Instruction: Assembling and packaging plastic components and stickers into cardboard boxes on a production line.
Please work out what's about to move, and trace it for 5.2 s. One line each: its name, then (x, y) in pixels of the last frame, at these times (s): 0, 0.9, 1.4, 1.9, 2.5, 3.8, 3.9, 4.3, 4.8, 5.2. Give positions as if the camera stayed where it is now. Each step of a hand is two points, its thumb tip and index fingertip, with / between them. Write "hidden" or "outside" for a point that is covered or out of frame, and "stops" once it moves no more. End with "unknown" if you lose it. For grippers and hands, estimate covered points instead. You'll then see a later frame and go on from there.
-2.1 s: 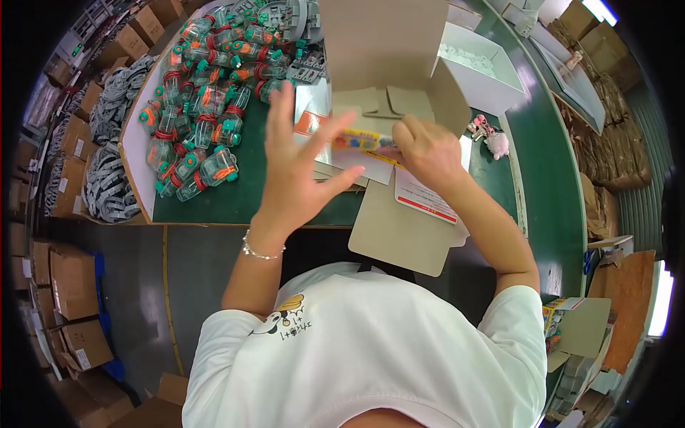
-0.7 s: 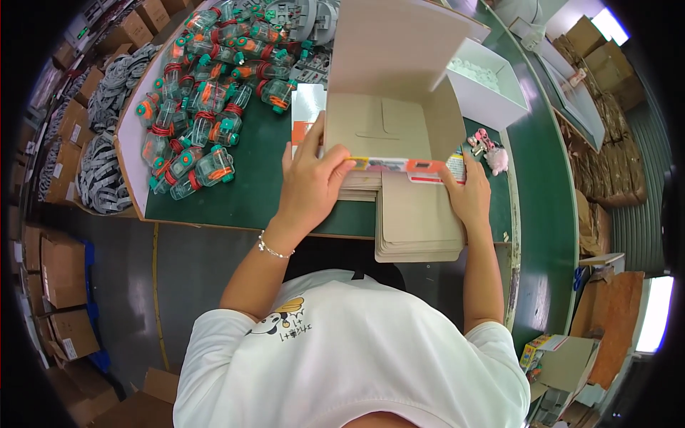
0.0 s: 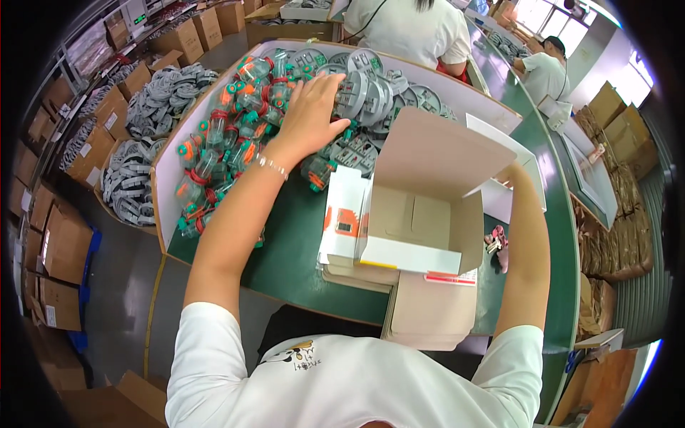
gray plastic disc: (351, 94) (348, 92) (396, 215) (400, 267) (395, 207) (391, 224) stops
small white plastic cap: hidden hidden (410, 222) (408, 269) hidden (392, 231) stops
clear toy bottle with teal and orange parts: (318, 171) (318, 171) hidden hidden (311, 169) (429, 209) (427, 210) (426, 219) stops
left hand: (348, 120)/(343, 77) (356, 134)/(328, 44) (369, 234)/(435, 153) (381, 283)/(461, 195) (314, 188)/(323, 160) (377, 260)/(377, 239) (380, 265)/(379, 246) (366, 263)/(358, 232) (370, 256)/(358, 220) (369, 250)/(358, 221)
right hand: (482, 159)/(476, 154) (484, 153)/(486, 149) (439, 237)/(440, 230) (394, 290)/(412, 214) (375, 233)/(414, 182) (424, 223)/(438, 214) (424, 221)/(437, 220) (474, 220)/(482, 209) (452, 252)/(449, 254) (447, 246)/(447, 244)

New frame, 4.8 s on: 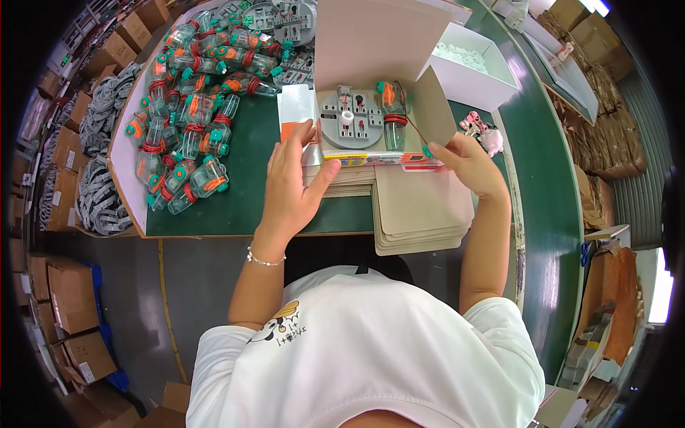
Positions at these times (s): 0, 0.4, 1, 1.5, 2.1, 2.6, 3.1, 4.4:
printed cardboard box: (377, 112) (377, 113) (378, 115) (420, 100) (561, 211) (566, 287) stops
printed cardboard box: (298, 116) (298, 116) (298, 116) (298, 116) (366, 130) (363, 132) (345, 129) (383, 128)
gray plastic disc: (351, 119) (351, 119) (351, 119) (387, 108) (548, 204) (548, 226) stops
small white plastic cap: (347, 117) (347, 117) (347, 117) (381, 105) hidden hidden hidden hidden
clear toy bottle with teal and orange parts: (393, 113) (393, 113) (393, 113) (432, 105) (556, 232) (555, 252) stops
left hand: (339, 160)/(317, 128) (337, 155)/(318, 129) (337, 156)/(320, 130) (356, 160)/(342, 128) (314, 153)/(278, 126) (313, 163)/(273, 134) (310, 138)/(276, 100) (350, 165)/(356, 136)
right hand: (431, 142)/(429, 147) (425, 139)/(424, 138) (414, 137)/(421, 139) (474, 124)/(457, 125) (562, 237)/(561, 244) (410, 144)/(410, 128) (377, 100)/(381, 103) (435, 158)/(448, 96)

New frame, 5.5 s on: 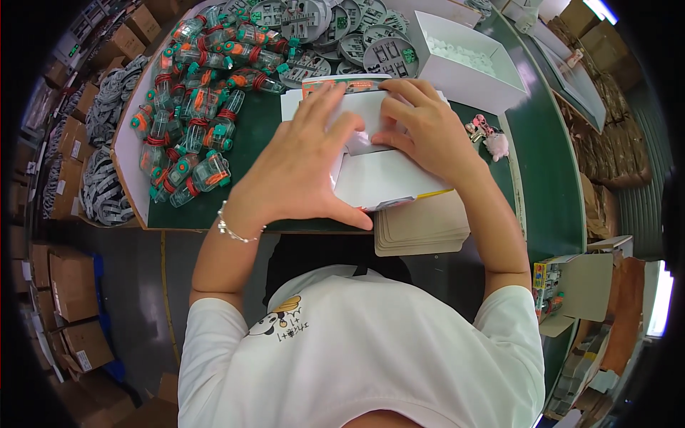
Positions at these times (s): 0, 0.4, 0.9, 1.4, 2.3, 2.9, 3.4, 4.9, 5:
printed cardboard box: (377, 144) (369, 77) (376, 111) (381, 114) (384, 122) stops
gray plastic disc: hidden hidden hidden hidden (315, 26) outside (332, 89) (347, 112) (347, 112)
small white plastic cap: hidden hidden hidden hidden hidden (478, 7) (368, 98) (348, 109) (348, 109)
left hand: (356, 199)/(361, 127) (379, 170)/(255, 34) (352, 166)/(342, 122) (351, 171)/(343, 158) (310, 33)/(309, 3) (217, 12)/(222, 15) (317, 126)/(291, 97) (247, 33)/(245, 23) (238, 27)/(232, 18)
right hand: (380, 141)/(398, 122) (504, 130)/(520, 92) (377, 160)/(384, 140) (371, 170)/(379, 160) (437, 72)/(433, 61) (483, 13)/outside (365, 110)/(367, 85) (420, 97)/(444, 66) (438, 98)/(462, 69)

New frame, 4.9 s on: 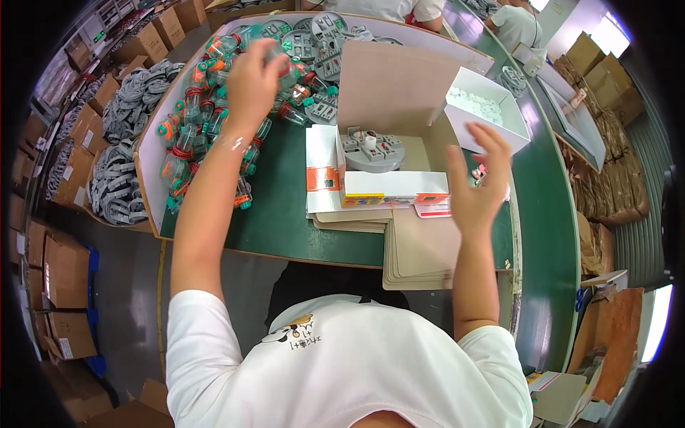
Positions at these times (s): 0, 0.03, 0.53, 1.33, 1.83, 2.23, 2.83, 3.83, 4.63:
printed cardboard box: (398, 150) (398, 150) (394, 144) (395, 146) (400, 149) (398, 147) (559, 207) (561, 349) (561, 349)
printed cardboard box: (323, 173) (323, 173) (323, 173) (323, 173) (323, 173) (323, 173) (323, 173) (383, 178) (425, 161)
clear toy bottle with teal and orange parts: (276, 62) (279, 64) (410, 145) (410, 142) (409, 142) (411, 142) hidden (551, 316) (551, 316)
left hand: (283, 63)/(282, 52) (277, 57)/(272, 46) (431, 190)/(434, 169) (427, 188)/(428, 181) (434, 193)/(428, 184) (428, 177)/(423, 174) (315, 132)/(325, 194) (339, 198)/(305, 159) (359, 181)/(347, 119)
right hand: (438, 147)/(461, 119) (453, 148)/(476, 123) (455, 163)/(442, 158) (440, 185)/(432, 174) (448, 187)/(435, 178) (436, 176)/(433, 190) (550, 255)/(543, 252) (405, 172)/(408, 158) (469, 159)/(479, 163)

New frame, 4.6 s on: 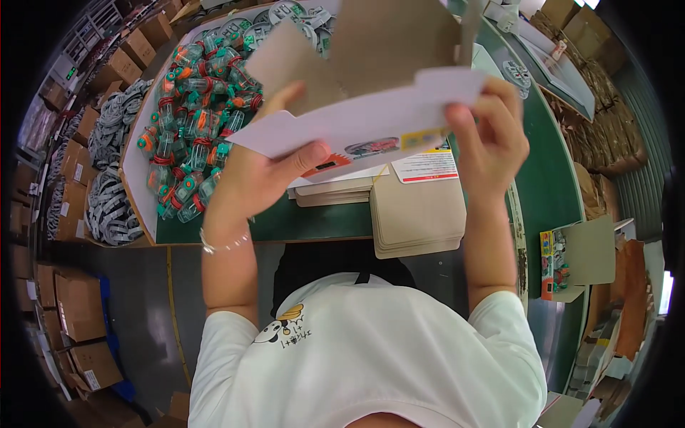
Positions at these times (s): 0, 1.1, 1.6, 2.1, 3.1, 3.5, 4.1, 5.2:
printed cardboard box: (369, 107) (366, 141) (369, 141) (373, 142) (362, 136) (355, 131) (366, 121) (366, 121)
stack of gray plastic discs: (516, 77) (516, 77) (516, 77) (516, 77) (516, 77) (516, 77) (534, 139) (529, 141)
left hand: (324, 148)/(305, 92) (340, 178)/(348, 139) (329, 157)/(326, 90) (355, 191)/(355, 120) (351, 189)/(341, 181) (336, 187)/(331, 183) (270, 217)/(251, 201) (288, 210)/(270, 199)
right hand: (432, 106)/(446, 110) (425, 162)/(437, 114) (415, 129)/(412, 98) (385, 129)/(391, 112) (368, 190)/(371, 181) (396, 169)/(395, 157) (548, 140)/(538, 148) (531, 138)/(540, 154)

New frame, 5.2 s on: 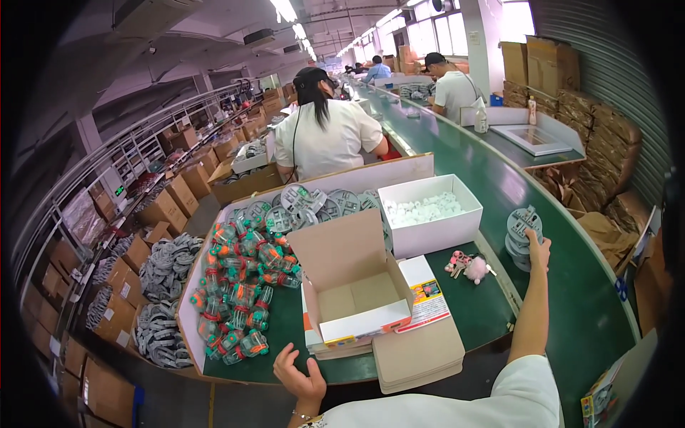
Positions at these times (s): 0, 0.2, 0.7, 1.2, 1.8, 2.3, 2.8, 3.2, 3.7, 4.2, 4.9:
stack of gray plastic discs: (523, 238) (521, 238) (521, 237) (517, 246) (531, 254) (543, 256) (549, 261) (556, 261) (543, 213) (252, 250) (272, 217)
left hand: (311, 361)/(296, 353) (312, 358)/(296, 350) (307, 359)/(294, 351) (303, 359)/(288, 351) (310, 358)/(297, 350) (318, 361)/(306, 353) (321, 360)/(309, 352) (321, 360)/(309, 352) (316, 352)/(299, 344) (222, 269)/(245, 236) (247, 203)/(267, 200)
right hand: (525, 233)/(542, 240) (522, 235)/(540, 241) (517, 237)/(539, 236) (511, 251)/(535, 240) (532, 256)/(545, 252) (555, 245)/(555, 244) (562, 253)/(559, 251) (574, 256)/(566, 253) (574, 209)/(559, 200) (294, 209)/(294, 205) (384, 284)/(388, 214)

